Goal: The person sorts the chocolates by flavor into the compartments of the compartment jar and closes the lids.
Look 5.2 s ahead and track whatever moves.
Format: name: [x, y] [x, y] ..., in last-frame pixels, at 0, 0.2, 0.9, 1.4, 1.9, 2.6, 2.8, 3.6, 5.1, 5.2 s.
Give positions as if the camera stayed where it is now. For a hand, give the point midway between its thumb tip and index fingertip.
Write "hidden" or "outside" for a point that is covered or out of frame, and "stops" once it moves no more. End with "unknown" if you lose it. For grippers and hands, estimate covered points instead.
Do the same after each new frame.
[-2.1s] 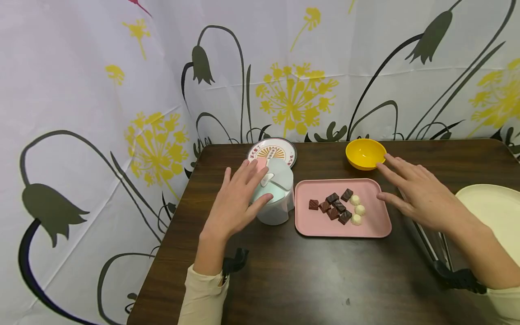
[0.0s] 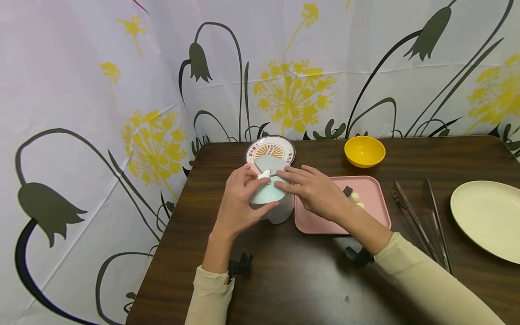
mint green jar lid flap: [267, 192] [270, 191] [274, 185] [275, 181] [274, 173] [268, 168] stops
metal tongs: [427, 226] [427, 226] [427, 226] [427, 226] [427, 226] [427, 226] [427, 226] [427, 226] [421, 212] [422, 212]
left hand: [264, 192] [263, 190] [266, 182] [264, 179] [260, 175] [253, 173] [254, 174] [255, 175] stops
right hand: [275, 188] [276, 185] [280, 182] [278, 176] [276, 169] [275, 167] [275, 165] [276, 170] [412, 219] [413, 218]

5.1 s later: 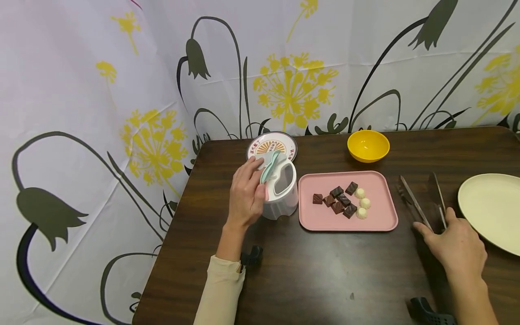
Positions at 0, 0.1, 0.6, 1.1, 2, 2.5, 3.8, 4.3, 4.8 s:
metal tongs: [427, 209] [428, 209] [435, 207] [404, 197] [368, 192] [368, 192] [326, 184] [306, 186] [305, 184]
dark chocolate square: [352, 188] [352, 188] [352, 188] [352, 188] [352, 188] [353, 186] [305, 169] [285, 176] [282, 188]
right hand: [418, 215] [419, 214] [426, 211] [399, 202] [363, 198] [363, 197] [325, 190] [305, 191] [306, 190]

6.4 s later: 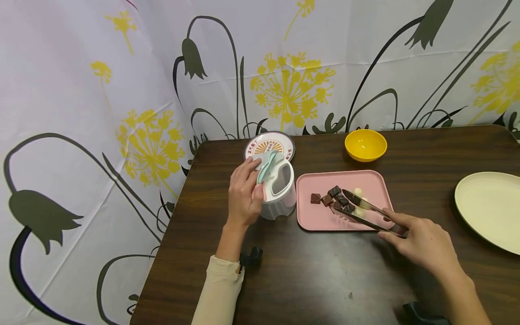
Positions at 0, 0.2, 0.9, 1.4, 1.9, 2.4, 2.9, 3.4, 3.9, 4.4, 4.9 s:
metal tongs: [369, 214] [369, 213] [369, 212] [371, 209] [371, 210] [370, 200] [329, 187] [309, 181] [308, 181] [309, 179] [345, 174]
dark chocolate square: [349, 209] [349, 209] [350, 204] [349, 201] [351, 200] [346, 187] [303, 175] [285, 172] [285, 173] hidden hidden
right hand: [369, 221] [368, 221] [368, 219] [371, 217] [370, 218] [371, 208] [332, 194] [312, 186] [310, 186] [314, 184] [343, 181]

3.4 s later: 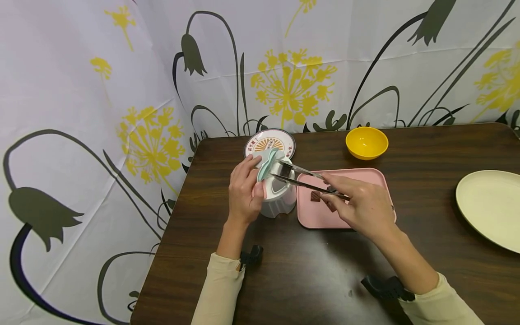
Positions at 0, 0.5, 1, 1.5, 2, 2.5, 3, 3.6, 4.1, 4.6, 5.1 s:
metal tongs: [309, 180] [308, 179] [309, 177] [345, 173] [348, 183] [346, 186] [346, 186] [348, 187] [350, 183] [332, 175] [303, 178]
dark chocolate square: [331, 189] [331, 189] [331, 189] [331, 189] [331, 189] [331, 189] [336, 187] [338, 184] [339, 176] [317, 163] [288, 170]
right hand: [313, 185] [310, 184] [314, 183] [344, 179] [346, 190] [344, 193] [344, 192] [346, 194] [346, 189] [334, 182] [307, 187]

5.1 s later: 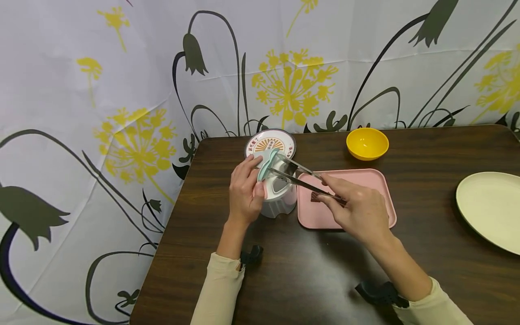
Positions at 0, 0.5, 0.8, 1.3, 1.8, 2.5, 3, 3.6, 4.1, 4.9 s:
metal tongs: [305, 177] [303, 181] [303, 178] [316, 176] [359, 188] [366, 201] stops
right hand: [309, 186] [305, 188] [305, 188] [319, 185] [359, 196] [364, 207] stops

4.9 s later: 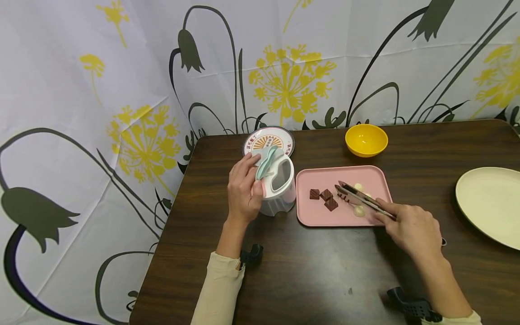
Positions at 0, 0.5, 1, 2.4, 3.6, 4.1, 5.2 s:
metal tongs: [366, 200] [368, 190] [339, 181] [307, 178] [423, 195] [429, 205] [428, 207]
dark chocolate square: [344, 191] [343, 179] [313, 168] hidden hidden hidden hidden
right hand: [365, 207] [367, 198] [340, 189] [310, 187] [420, 205] [427, 213] [422, 214]

